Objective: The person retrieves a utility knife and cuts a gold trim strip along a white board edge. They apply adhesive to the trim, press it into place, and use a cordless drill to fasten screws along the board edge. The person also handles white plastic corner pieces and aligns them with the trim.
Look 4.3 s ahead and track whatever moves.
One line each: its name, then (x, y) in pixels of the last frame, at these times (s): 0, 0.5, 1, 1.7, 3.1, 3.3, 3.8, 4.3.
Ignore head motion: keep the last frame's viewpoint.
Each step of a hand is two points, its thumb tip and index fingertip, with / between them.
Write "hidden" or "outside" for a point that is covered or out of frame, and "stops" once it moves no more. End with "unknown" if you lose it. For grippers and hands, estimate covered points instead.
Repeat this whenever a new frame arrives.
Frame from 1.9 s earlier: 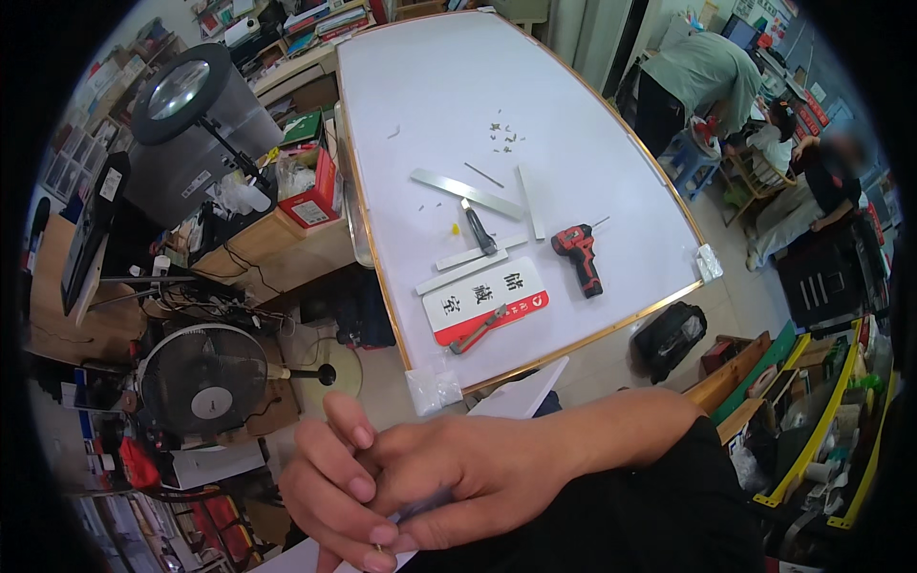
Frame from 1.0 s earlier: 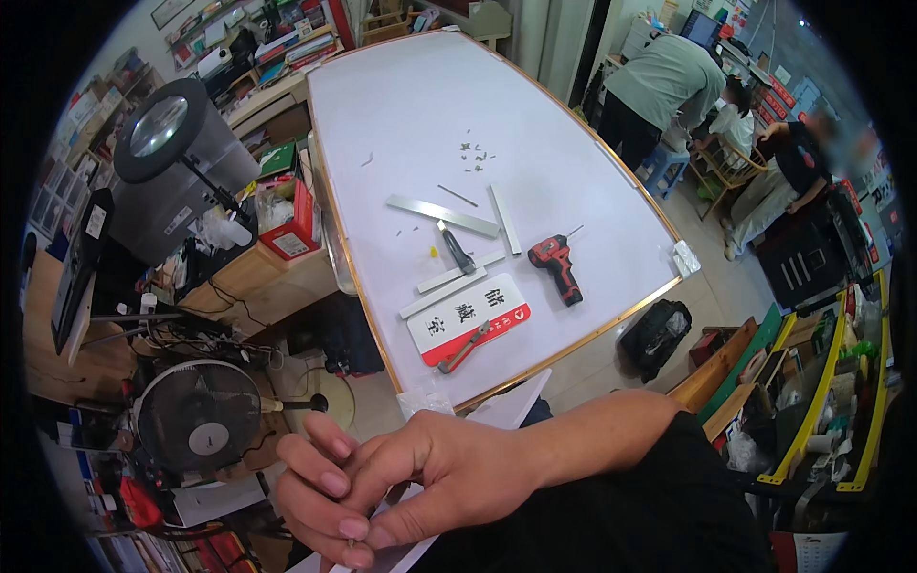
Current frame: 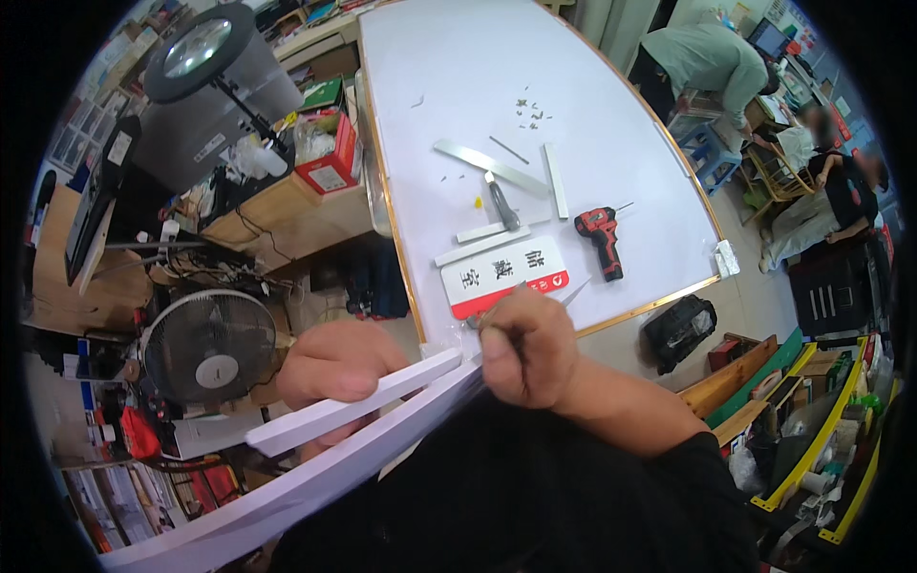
large white rectangular panel: (358, 461) (438, 391) (522, 331) (606, 223) (584, 210) stops
narrow white plastic strip: (358, 401) (491, 312) (491, 321) (544, 264) (556, 267) (559, 265) (564, 263) (567, 263)
small metal screw: (474, 324) (561, 274) (582, 261) (599, 194) (570, 257) (567, 260) (570, 254) (574, 251)
left hand: (333, 458)/(360, 390) (388, 369)/(448, 357) (440, 354)/(460, 334) (533, 276)/(531, 270) (548, 286)/(545, 281) (552, 285)/(549, 281) (557, 282)/(555, 273) (561, 283)/(558, 273)
right hand: (479, 339)/(488, 322) (564, 256)/(571, 250) (589, 239)/(597, 231) (600, 197)/(609, 190) (576, 265)/(576, 253) (574, 268)/(572, 255) (577, 259)/(573, 249) (581, 256)/(577, 245)

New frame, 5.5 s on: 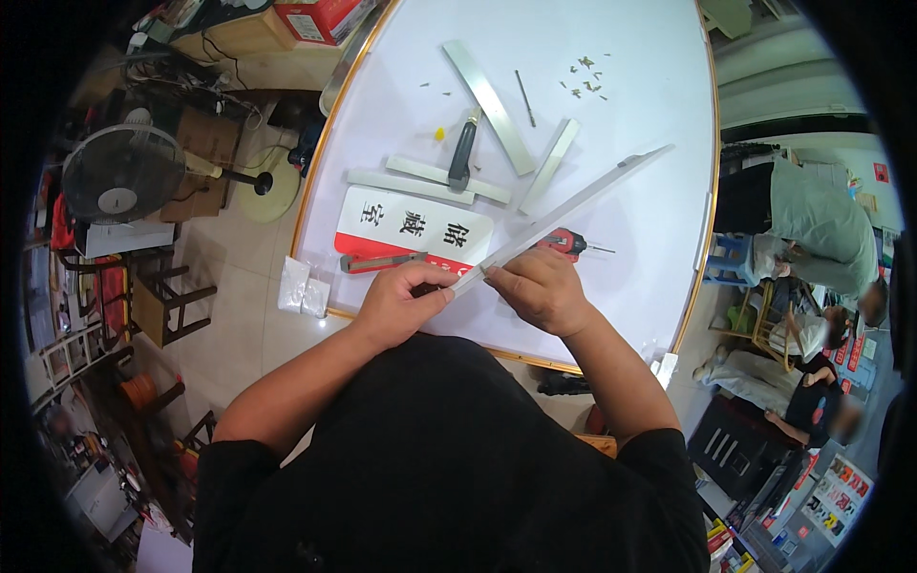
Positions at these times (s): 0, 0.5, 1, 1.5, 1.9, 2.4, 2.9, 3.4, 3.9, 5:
large white rectangular panel: (539, 233) (551, 229) (549, 178) (642, 226) (585, 195) stops
narrow white plastic strip: (467, 281) (446, 281) (542, 239) (601, 215) (592, 214) stops
red and black cordless drill: (563, 245) (563, 245) (563, 245) (563, 245) (563, 245) (557, 257) (488, 358) (301, 298) (278, 243) (290, 124)
small metal screw: (483, 272) (478, 269) (604, 297) (600, 324) (523, 281) (347, 230) (243, 206) (290, 180) (315, 164) (329, 130)
left hand: (448, 295)/(456, 280) (438, 300)/(438, 271) (505, 147)/(503, 136) (597, 230)/(598, 218) (520, 269)/(522, 268) (338, 233)/(342, 222) (232, 208)/(238, 198) (280, 171)/(286, 168) (312, 152)/(320, 150) (327, 122)/(323, 124)
right hand: (503, 283)/(489, 269) (492, 282)/(490, 270) (598, 307)/(600, 303) (595, 333)/(602, 332) (521, 292)/(530, 286) (537, 273)/(572, 256) (431, 378)/(477, 316) (279, 311)/(289, 293) (268, 264)/(307, 223) (280, 166)/(317, 152)

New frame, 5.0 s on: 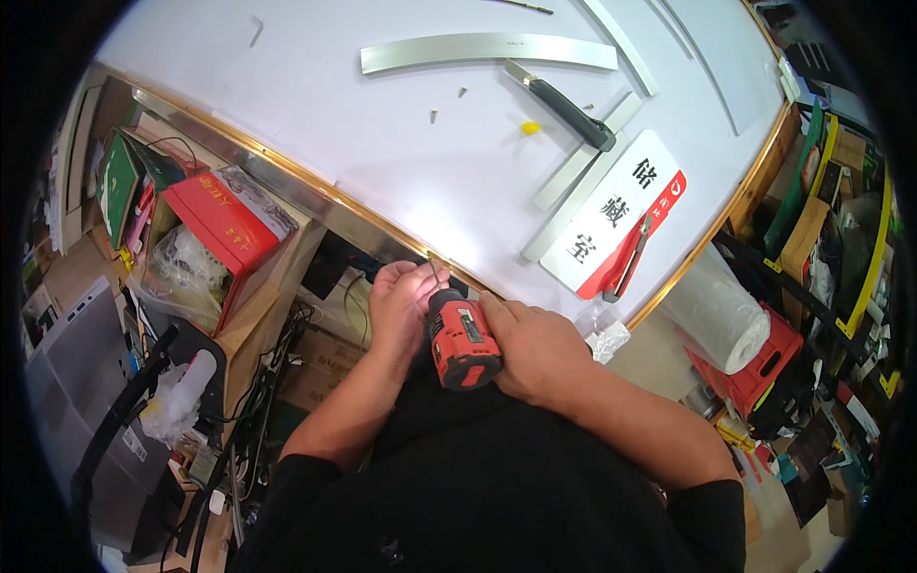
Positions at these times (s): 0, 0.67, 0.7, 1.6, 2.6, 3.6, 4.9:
red and black cordless drill: (461, 340) (437, 334) (436, 334) (432, 327) (431, 320) (434, 315) (590, 315)
left hand: (419, 262)/(414, 266) (402, 226)/(400, 240) (402, 226)/(401, 239) (405, 226)/(404, 241) (407, 228)/(404, 243) (407, 228)/(405, 242) (411, 238)/(409, 248)
right hand: (500, 355)/(490, 297) (479, 345)/(474, 297) (479, 345)/(474, 297) (476, 342)/(476, 294) (474, 339)/(474, 290) (474, 339)/(476, 291) (567, 339)/(578, 274)

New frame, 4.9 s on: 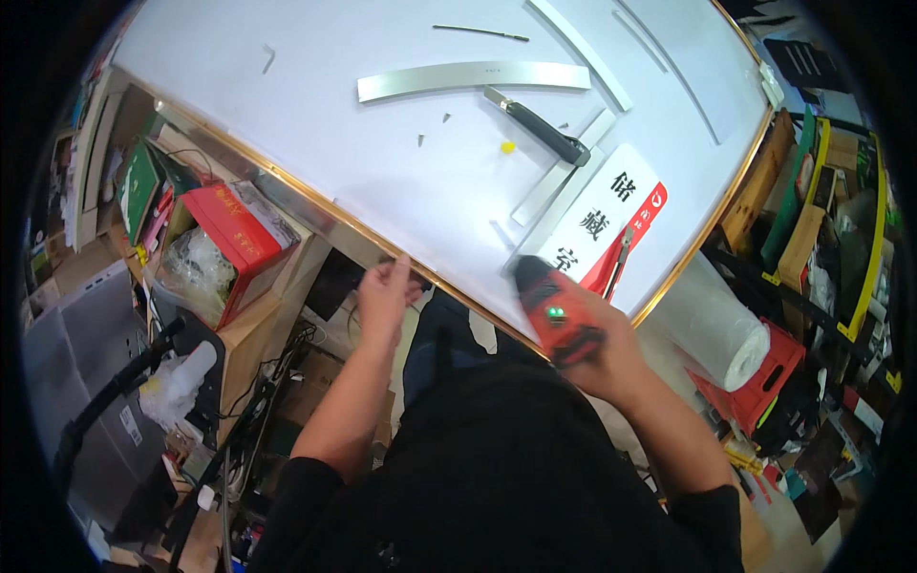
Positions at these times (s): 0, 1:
red and black cordless drill: (556, 311) (655, 367)
left hand: (404, 254)/(403, 266) (398, 258)/(421, 244)
right hand: (545, 344)/(553, 280) (629, 385)/(633, 364)

